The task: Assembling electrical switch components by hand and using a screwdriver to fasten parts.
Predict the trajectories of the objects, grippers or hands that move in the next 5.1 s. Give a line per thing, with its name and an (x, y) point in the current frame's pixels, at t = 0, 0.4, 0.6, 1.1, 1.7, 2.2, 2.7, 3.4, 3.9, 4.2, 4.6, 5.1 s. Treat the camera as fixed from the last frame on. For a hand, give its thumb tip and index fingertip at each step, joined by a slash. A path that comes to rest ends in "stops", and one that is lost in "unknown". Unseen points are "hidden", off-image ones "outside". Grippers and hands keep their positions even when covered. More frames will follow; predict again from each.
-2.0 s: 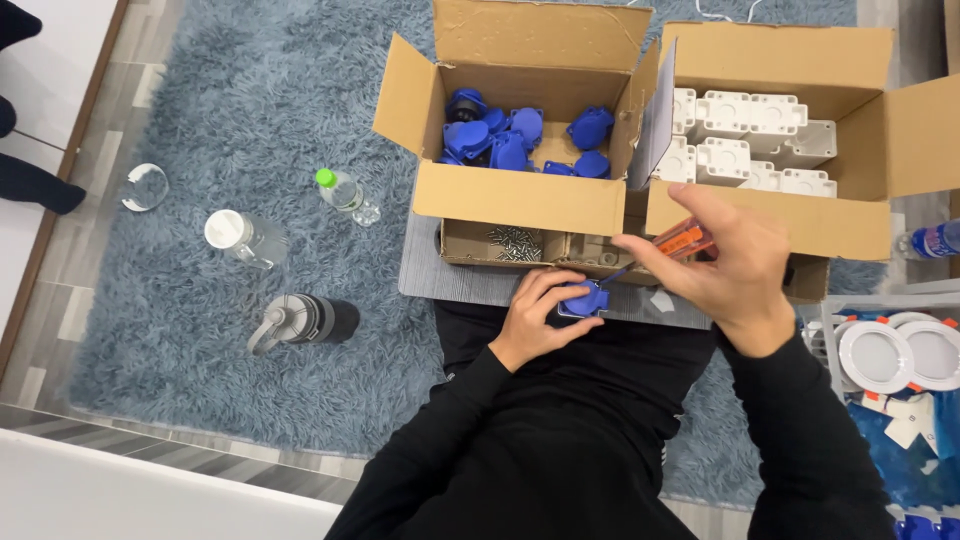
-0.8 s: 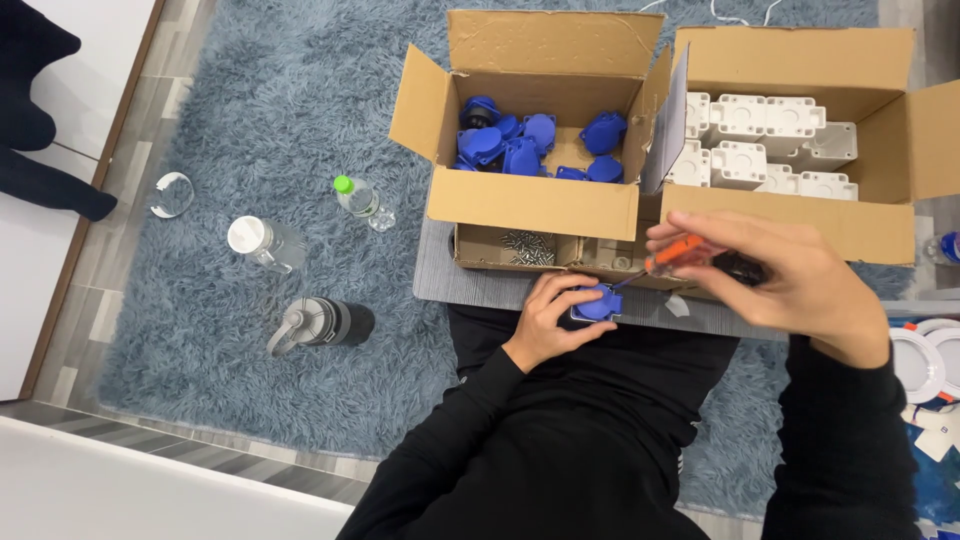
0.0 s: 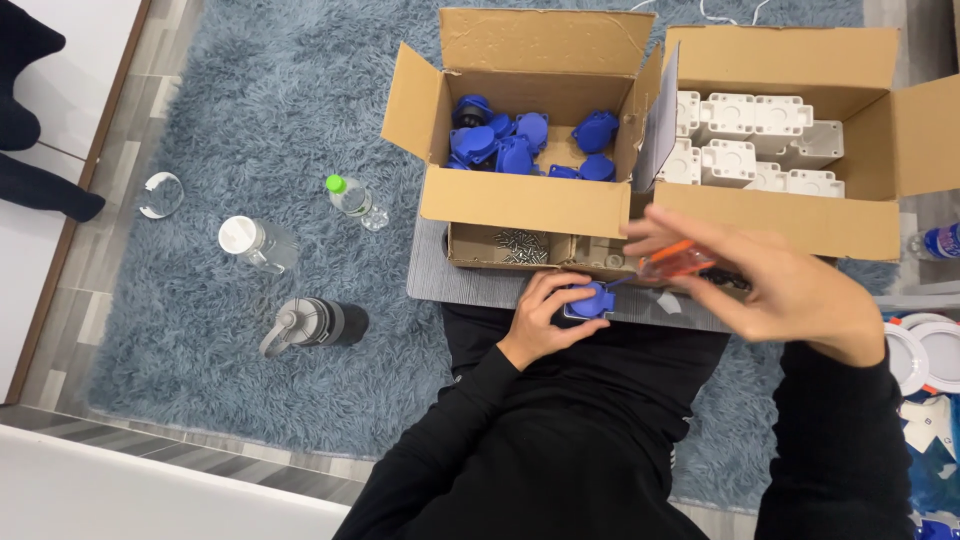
orange-handled screwdriver: (665, 266) (662, 251) (660, 261) (656, 254) (660, 260) (666, 255) (663, 255) (670, 262) (663, 275) (664, 276) (719, 279) (612, 257)
right hand: (677, 287)/(650, 213) (617, 255)/(651, 211) (618, 259)/(647, 212) (633, 266)/(643, 213) (672, 280)/(645, 204) (621, 251)/(661, 207) (660, 275)/(654, 220) (689, 269)/(663, 217) (619, 296)/(676, 235) (656, 292)/(669, 247) (718, 277)/(803, 237) (595, 264)/(621, 252)

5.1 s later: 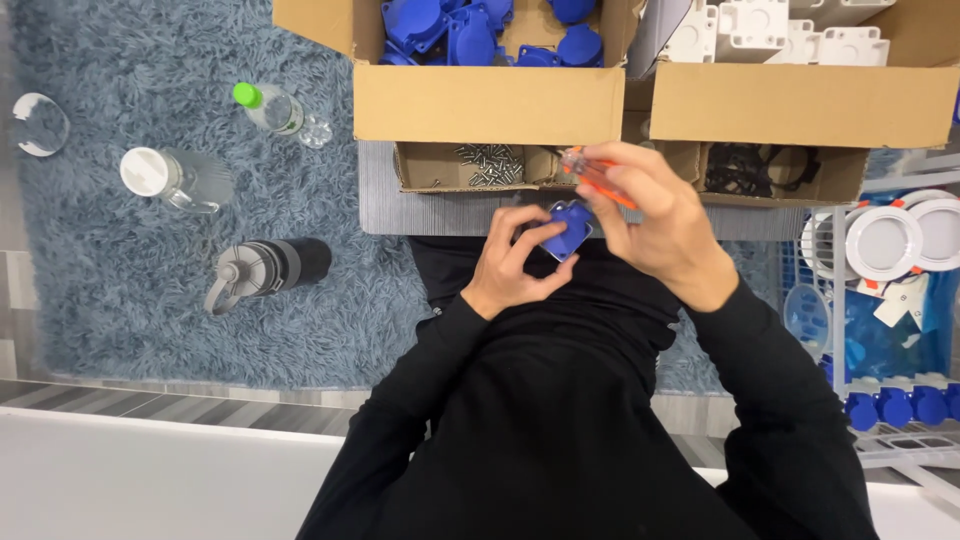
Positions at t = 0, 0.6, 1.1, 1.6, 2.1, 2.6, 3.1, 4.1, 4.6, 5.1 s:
orange-handled screwdriver: (597, 177) (662, 194) (688, 234) (687, 236) (684, 238) (747, 228) (726, 178) (644, 178) (629, 204) (632, 199)
blue-capped socket assembly: (566, 229) (550, 227) (550, 227) (550, 227) (550, 227) (550, 227) (552, 227) (543, 227) stops
small metal screw: hidden (518, 159) (504, 223) (498, 227) (501, 231) (547, 248) (584, 211) hidden hidden hidden
left hand: (572, 254)/(565, 224) (537, 246)/(516, 222) (504, 228)/(513, 208) (496, 229)/(484, 230) (498, 232)/(488, 231) (542, 257)/(526, 254) (576, 258)/(549, 218) (566, 253)/(544, 222) stops
right hand: (575, 186)/(608, 171) (689, 203)/(748, 197) (747, 238)/(798, 223) (750, 241)/(804, 228) (745, 242)/(799, 229) (777, 226)/(914, 172) (716, 178)/(826, 131) (596, 162)/(657, 107) (644, 222)/(626, 152) (567, 217)/(623, 141)

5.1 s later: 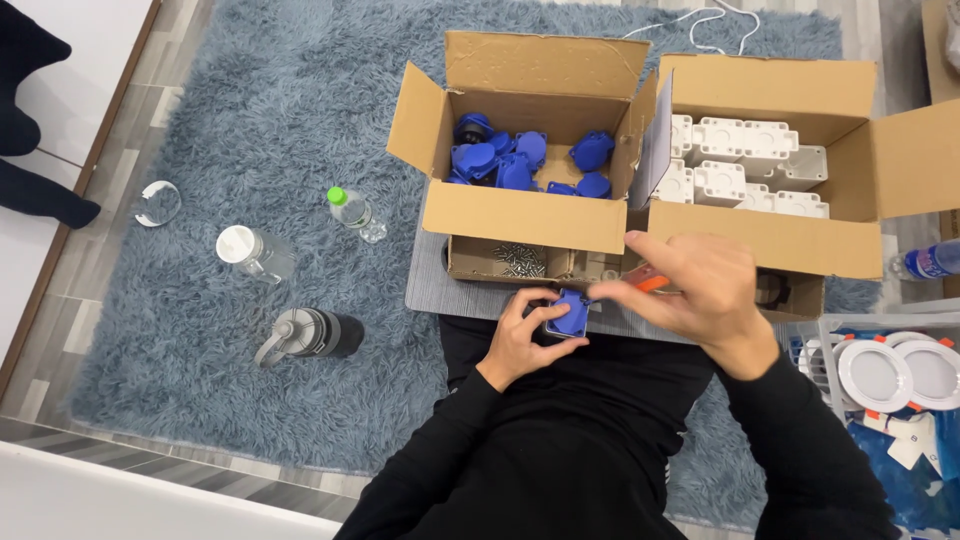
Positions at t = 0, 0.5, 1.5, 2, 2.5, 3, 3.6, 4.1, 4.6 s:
right hand: (590, 292)/(631, 239) (622, 296)/(620, 241) (611, 274)/(625, 235) (664, 300)/(631, 234) (598, 275)/(630, 241) (653, 300)/(625, 239) (610, 297)/(611, 233) (607, 281)/(614, 241) (653, 299)/(629, 237)

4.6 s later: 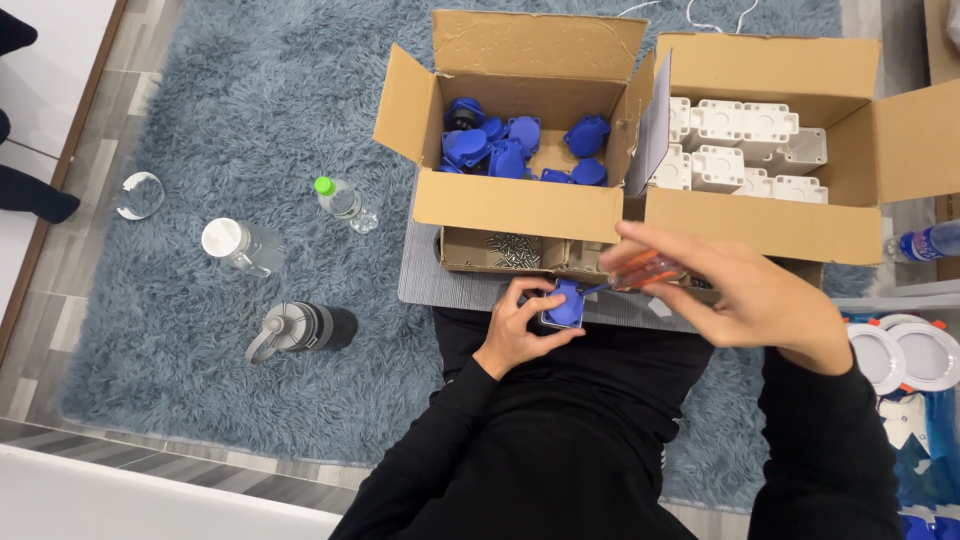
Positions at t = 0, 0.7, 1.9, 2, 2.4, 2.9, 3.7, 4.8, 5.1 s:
orange-handled screwdriver: (634, 274) (626, 267) (631, 270) (633, 272) (635, 275) (637, 272) (586, 262) (675, 327) (686, 330)
small metal screw: hidden hidden hidden hidden hidden hidden (530, 233) (520, 308) (533, 315)
left hand: (582, 334)/(558, 300) (582, 333)/(559, 299) (582, 333)/(559, 299) (582, 333)/(559, 299) (583, 331)/(562, 299) (589, 329)/(566, 298) (582, 328)/(569, 296) (530, 313)/(533, 297) (533, 319)/(536, 312)
right hand: (650, 291)/(626, 228) (635, 284)/(609, 232) (606, 267)/(625, 235) (603, 259)/(627, 232) (631, 289)/(627, 242) (651, 289)/(638, 236) (587, 282)/(602, 264) (704, 332)/(761, 316) (723, 337)/(775, 320)

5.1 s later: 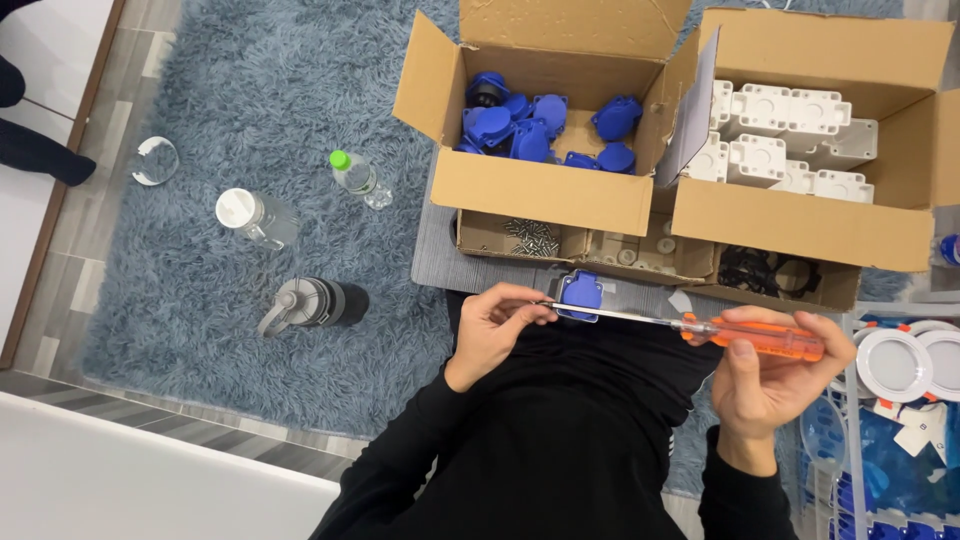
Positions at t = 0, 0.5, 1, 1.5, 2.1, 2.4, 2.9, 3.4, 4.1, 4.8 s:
orange-handled screwdriver: (702, 327) (706, 330) (635, 344) (510, 281) (568, 293) (569, 304) (572, 312) (579, 317) stops
left hand: (541, 306)/(545, 299) (552, 322)/(549, 315) (612, 350)/(627, 326) (522, 300)/(471, 252) (589, 337)/(578, 278) (590, 324)/(595, 289) (576, 306)/(609, 292) (579, 311)/(617, 302) (587, 310)/(615, 292) (599, 326)/(609, 296)
right hand: (742, 337)/(800, 323) (743, 334)/(801, 316) (591, 355)/(644, 310) (573, 319)/(592, 287) (578, 316)/(595, 288) (575, 320)/(595, 291) (574, 319)/(595, 293) stops

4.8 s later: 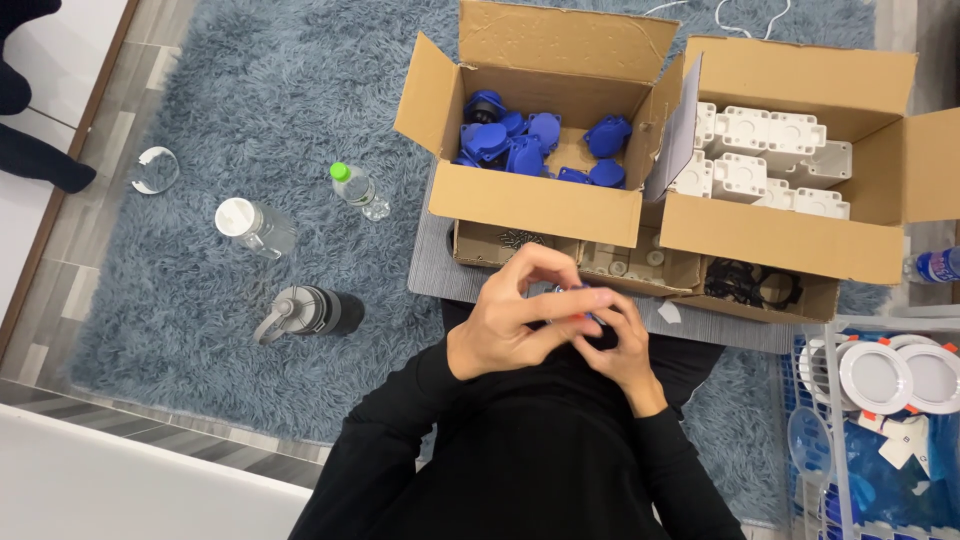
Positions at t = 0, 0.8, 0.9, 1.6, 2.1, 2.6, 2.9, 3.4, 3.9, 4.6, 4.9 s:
orange-handled screwdriver: (578, 316) (565, 313) (561, 311) hidden hidden hidden hidden hidden hidden (495, 248) (507, 243)
left hand: (592, 323)/(602, 294) (581, 325)/(595, 286) (570, 309)/(595, 282) (585, 327)/(589, 289) (569, 295)/(587, 285) (567, 297)/(593, 299) (567, 297)/(593, 293) (580, 339)/(598, 299) (553, 305)/(586, 297) (515, 254)/(472, 241) (521, 245)/(497, 238)

